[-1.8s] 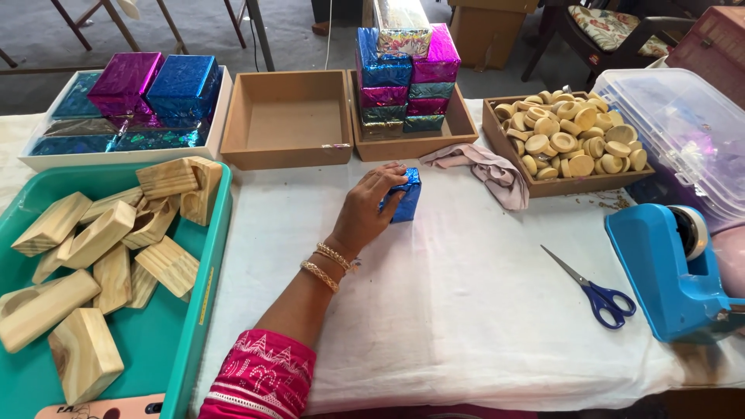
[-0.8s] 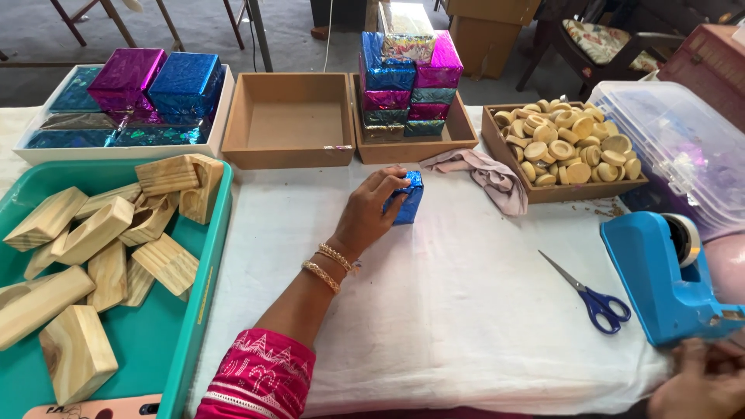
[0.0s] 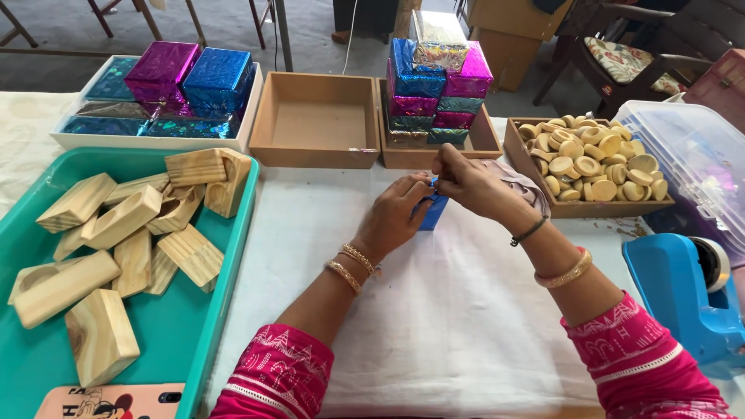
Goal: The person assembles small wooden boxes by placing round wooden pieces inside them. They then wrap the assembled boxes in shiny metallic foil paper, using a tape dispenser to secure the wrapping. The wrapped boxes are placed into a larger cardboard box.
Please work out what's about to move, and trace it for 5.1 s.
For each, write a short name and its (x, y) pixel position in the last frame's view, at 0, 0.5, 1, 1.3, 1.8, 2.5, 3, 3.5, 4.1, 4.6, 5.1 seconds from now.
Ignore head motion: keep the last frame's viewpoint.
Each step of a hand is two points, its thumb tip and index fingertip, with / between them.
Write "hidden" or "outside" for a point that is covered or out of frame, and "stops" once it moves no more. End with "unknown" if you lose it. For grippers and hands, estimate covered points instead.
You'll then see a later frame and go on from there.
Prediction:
piece of clear tape: (435, 178) (439, 176) (451, 172) (436, 176) (436, 181) (457, 194) (440, 179) (436, 180) (448, 173) (446, 174) (441, 180)
left hand: (430, 203)/(431, 189) (432, 202)/(425, 192) (431, 202)/(428, 182) (431, 202)/(428, 179) (432, 203)/(429, 184) (433, 202)/(435, 189) (432, 203)/(434, 190) (434, 205)/(430, 182) (433, 203)/(436, 181) (431, 200)/(434, 185) (439, 181)/(440, 171)
right hand: (437, 182)/(443, 169) (429, 184)/(444, 179) (466, 161)/(470, 156) (435, 181)/(445, 170) (431, 184)/(448, 185) (463, 201)/(463, 193) (440, 181)/(451, 174) (430, 188)/(441, 179) (451, 173)/(461, 183) (452, 174)/(452, 164) (441, 187)/(449, 169)

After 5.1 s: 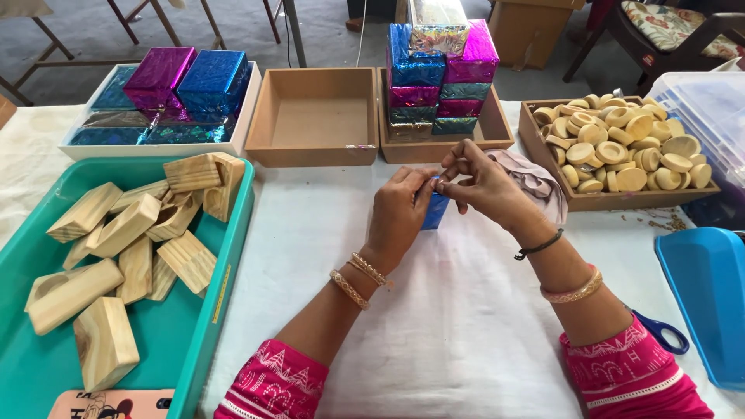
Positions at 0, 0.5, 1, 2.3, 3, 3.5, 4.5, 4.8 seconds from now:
left hand: (434, 181)/(435, 170) (428, 174)/(427, 175) (437, 182)/(431, 180) (430, 198)/(429, 170) (430, 195)/(437, 169) (430, 183)/(431, 178) (432, 187)/(425, 185) (433, 190)/(431, 182)
right hand: (439, 186)/(447, 166) (460, 174)/(447, 168) (455, 174)/(444, 167) (451, 180)/(451, 166) (444, 189)/(448, 167) (437, 197)/(442, 169) stops

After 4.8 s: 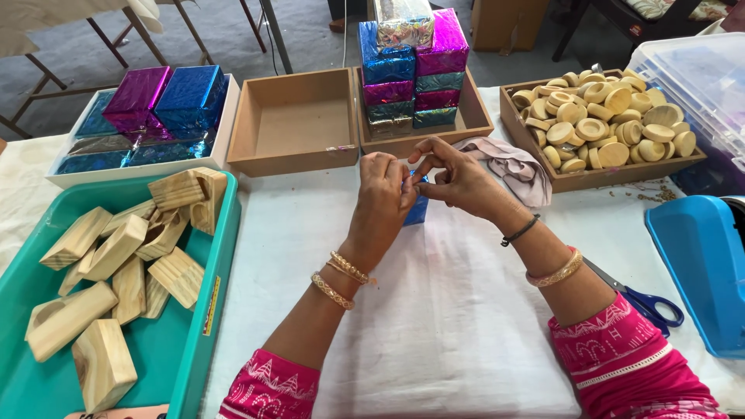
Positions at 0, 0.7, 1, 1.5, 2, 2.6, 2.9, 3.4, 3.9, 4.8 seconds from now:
right hand: (414, 191)/(415, 161) (413, 189)/(413, 157) (412, 191)/(413, 157) (412, 191)/(413, 156) (413, 190)/(415, 156) (414, 190)/(415, 155) (414, 190)/(414, 156) (414, 190)/(416, 156) (416, 186)/(416, 154) (431, 166)/(433, 142)

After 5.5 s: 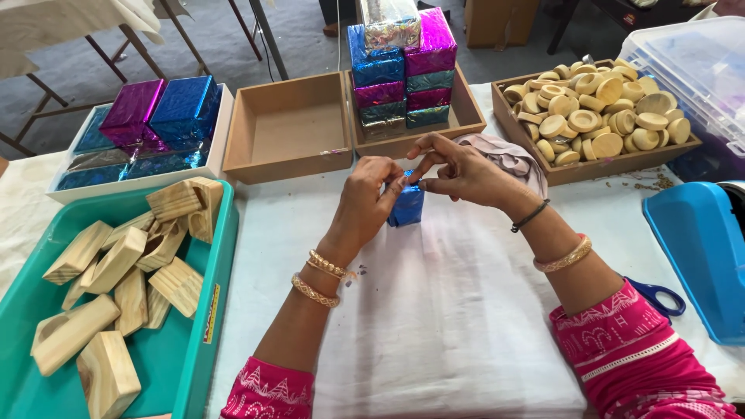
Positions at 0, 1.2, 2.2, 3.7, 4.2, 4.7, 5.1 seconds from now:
small blue foil-wrapped box: (406, 200) (406, 200) (408, 198) (398, 181) stops
left hand: (404, 179)/(399, 177) (410, 180)/(395, 160) (417, 203)/(408, 179) (399, 200)/(388, 174) (400, 183)/(394, 161) (402, 179)/(393, 162) (404, 178)/(393, 161)
right hand: (420, 185)/(412, 155) (406, 187)/(413, 161) (424, 167)/(416, 168) (405, 158)/(401, 134) (402, 162)/(399, 138) (407, 159)/(401, 134) (403, 136)/(405, 124)

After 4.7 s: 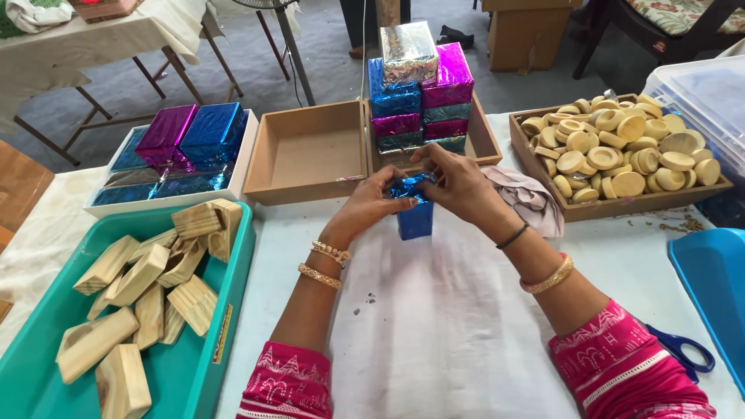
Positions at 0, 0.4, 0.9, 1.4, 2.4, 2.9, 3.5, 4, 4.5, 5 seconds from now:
left hand: (416, 203)/(409, 185) (419, 202)/(409, 184) (418, 200)/(408, 181) (408, 184)/(400, 169) (405, 175)/(396, 146) (415, 198)/(400, 173) (412, 188)/(411, 181) (410, 180)/(411, 174) (400, 171)/(398, 172) (392, 184)/(382, 182)
right hand: (422, 184)/(417, 159) (419, 162)/(421, 151) (425, 151)/(436, 130) (417, 190)/(420, 153) (415, 189)/(417, 153) (413, 190)/(417, 154) (428, 185)/(426, 151) (416, 176)/(419, 151) (414, 187)/(411, 163) (414, 187)/(406, 161)

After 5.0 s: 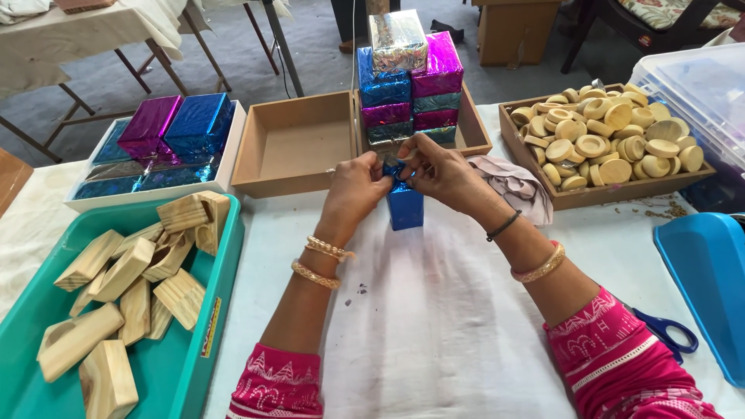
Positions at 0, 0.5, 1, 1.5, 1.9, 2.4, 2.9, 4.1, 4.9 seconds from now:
left hand: (389, 178)/(379, 177) (399, 175)/(395, 173) (400, 185)/(406, 181) (399, 190)/(413, 182) (397, 191)/(413, 183) (400, 194)/(408, 191) (400, 192)/(407, 189) (403, 204)/(402, 175) (404, 197)/(404, 176)
right hand: (411, 181)/(403, 155) (412, 179)/(403, 150) (415, 176)/(409, 149) (412, 165)/(404, 160) (416, 156)/(409, 148) (413, 172)/(399, 154) (413, 170)/(400, 141) (412, 194)/(404, 154) (410, 192)/(408, 168)

